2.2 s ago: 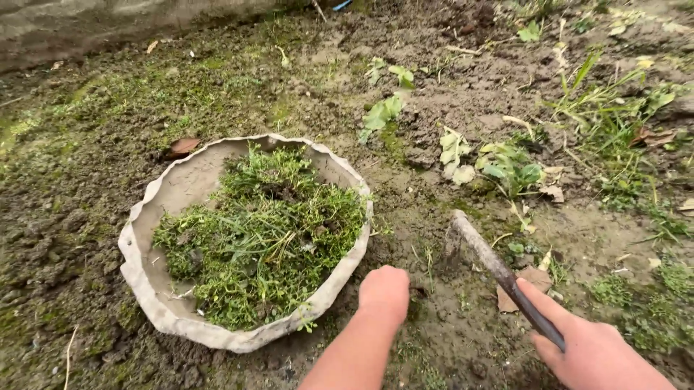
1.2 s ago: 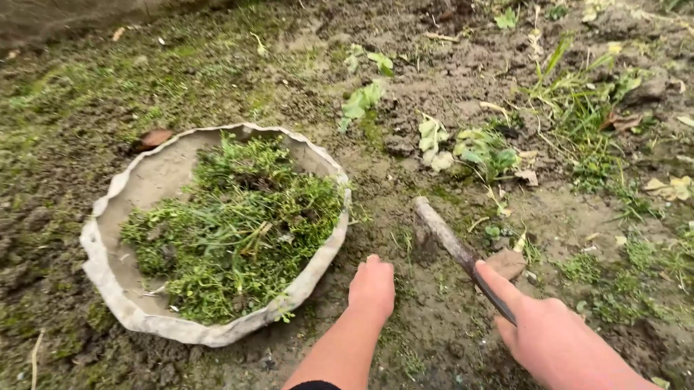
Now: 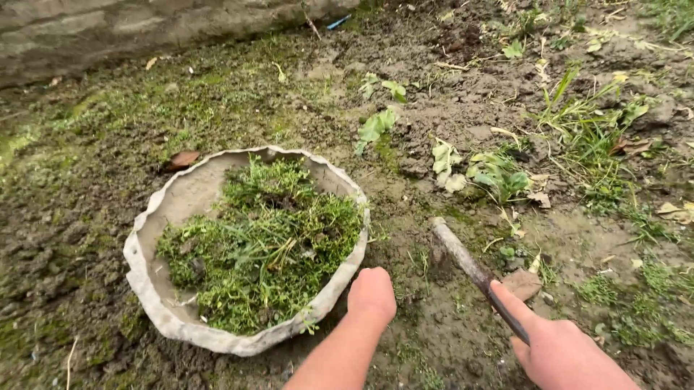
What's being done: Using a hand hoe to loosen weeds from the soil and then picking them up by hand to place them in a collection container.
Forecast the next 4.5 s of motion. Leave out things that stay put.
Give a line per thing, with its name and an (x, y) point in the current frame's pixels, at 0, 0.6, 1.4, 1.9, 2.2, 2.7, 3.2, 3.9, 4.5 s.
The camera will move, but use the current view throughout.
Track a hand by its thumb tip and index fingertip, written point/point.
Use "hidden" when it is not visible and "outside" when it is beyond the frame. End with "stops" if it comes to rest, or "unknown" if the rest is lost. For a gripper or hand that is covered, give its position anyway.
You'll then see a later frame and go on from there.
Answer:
hand hoe with metal handle: (480, 277) (484, 278) (484, 279) (488, 284) (489, 283) (496, 290) stops
left hand: (376, 301)/(384, 297) (387, 317)/(397, 310) (257, 264)/(263, 265) (279, 258)/(274, 249) (377, 316)/(385, 315) (386, 353)/(397, 358) (403, 321)/(401, 333) (413, 356)/(426, 358) (414, 374)/(427, 377)
right hand: (518, 344)/(494, 281) (517, 342)/(502, 280) (522, 344)/(504, 282) (525, 343)/(505, 280) (522, 346)/(506, 280) (524, 346)/(510, 283) stops

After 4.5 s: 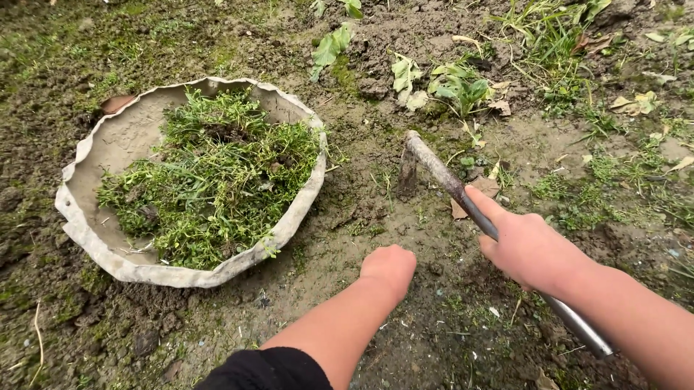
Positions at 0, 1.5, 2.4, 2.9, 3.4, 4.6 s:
left hand: (385, 285)/(398, 286) (364, 248)/(366, 252) (334, 248)/(343, 245) (361, 275)/(368, 279) (355, 258)/(366, 264) (183, 187)/(194, 184)

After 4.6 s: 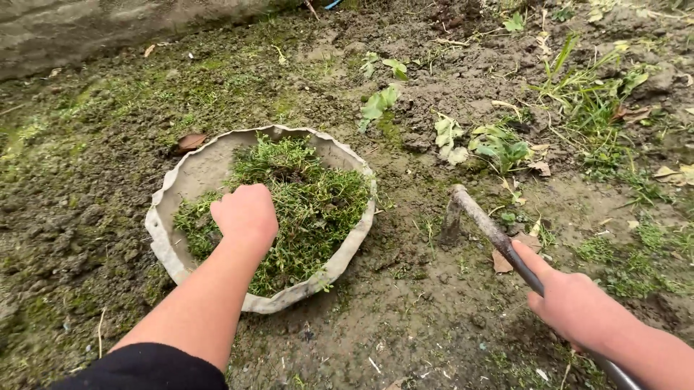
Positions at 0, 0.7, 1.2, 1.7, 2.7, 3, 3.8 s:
hand hoe with metal handle: (502, 242) (502, 247) (561, 232) outside outside (568, 193) (477, 173)
left hand: (253, 219)/(262, 217) (303, 212)/(302, 212) (395, 191)/(399, 181) (497, 134)/(510, 121) (477, 118)/(469, 128) (437, 173)/(432, 169) (393, 182)/(396, 174)
right hand: (539, 301)/(521, 238) (534, 297)/(519, 240) (636, 279)/(592, 225) outside outside (623, 230)/(593, 207) (506, 217)/(495, 182)

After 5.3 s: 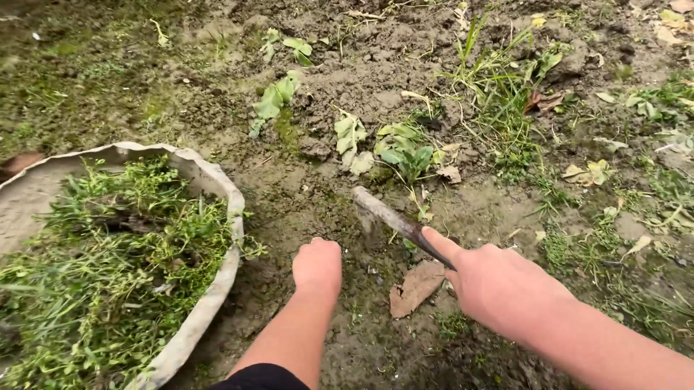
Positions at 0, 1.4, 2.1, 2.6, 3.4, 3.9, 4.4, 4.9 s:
hand hoe with metal handle: (410, 231) (654, 207) outside outside outside outside outside outside
left hand: (315, 272)/(327, 268) (196, 195)/(186, 198) outside outside outside outside outside (686, 352)/(683, 362)
right hand: (466, 278)/(431, 230) outside outside outside outside outside outside outside

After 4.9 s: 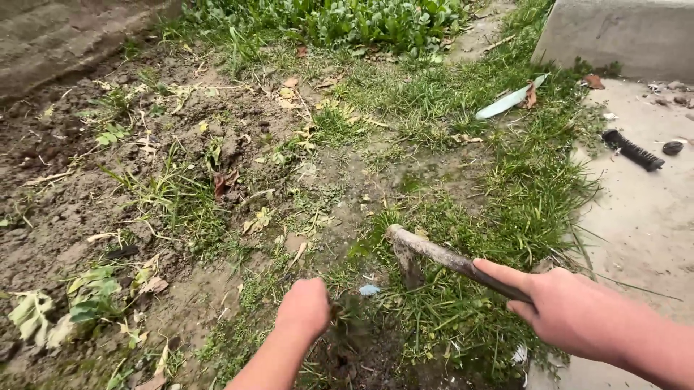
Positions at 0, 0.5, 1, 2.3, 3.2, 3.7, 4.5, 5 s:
hand hoe with metal handle: (455, 261) (443, 260) (445, 260) (470, 219) (511, 248) (435, 269) (436, 264) (438, 275)
clump of grassy weeds with soil: (343, 314) (307, 327) (312, 306) (323, 255) (319, 224) (300, 229) (290, 216) (306, 212)
left hand: (330, 312)/(329, 321) (292, 343)/(297, 321) (294, 324)/(303, 326) (317, 245)/(320, 241) (308, 210)/(311, 200) (292, 208)/(296, 197) (291, 222)/(296, 208) (297, 205)/(303, 195)
right hand: (514, 302)/(478, 261) (506, 304)/(469, 261) (505, 298)/(466, 262) (512, 296)/(501, 236) (577, 328)/(534, 261) (489, 333)/(455, 278) (504, 337)/(462, 279) (510, 357)/(460, 289)

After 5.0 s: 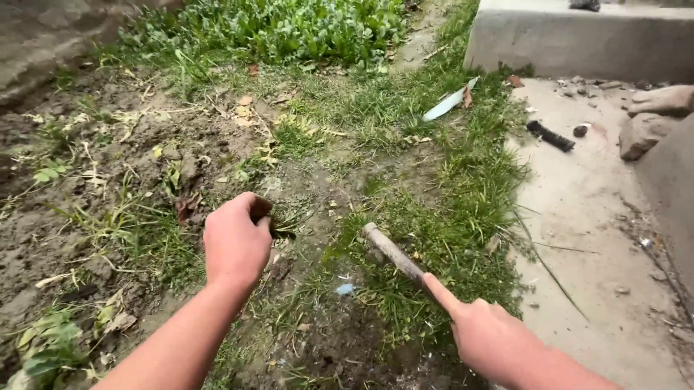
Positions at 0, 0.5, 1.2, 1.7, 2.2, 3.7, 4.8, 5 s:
hand hoe with metal handle: (407, 264) (446, 260) (391, 277) (395, 260) (399, 254) (500, 144) (490, 213) (519, 221)
clump of grassy weeds with soil: (278, 222) (275, 217) (293, 256) (349, 288) (363, 296) (326, 204) (305, 187) (316, 186)
left hand: (268, 217)/(273, 206) (266, 216)/(269, 205) (280, 265)/(283, 251) (338, 288)/(342, 290) (343, 301)/(353, 304) (315, 212)/(309, 217) (298, 193)/(288, 194) (305, 191)/(295, 195)
right hand: (476, 326)/(427, 274) (503, 312)/(466, 267) (452, 315)/(411, 280) (440, 298)/(411, 262) (437, 283)/(411, 250) (517, 188)/(498, 140) (549, 272)/(504, 213) (594, 267)/(529, 214)

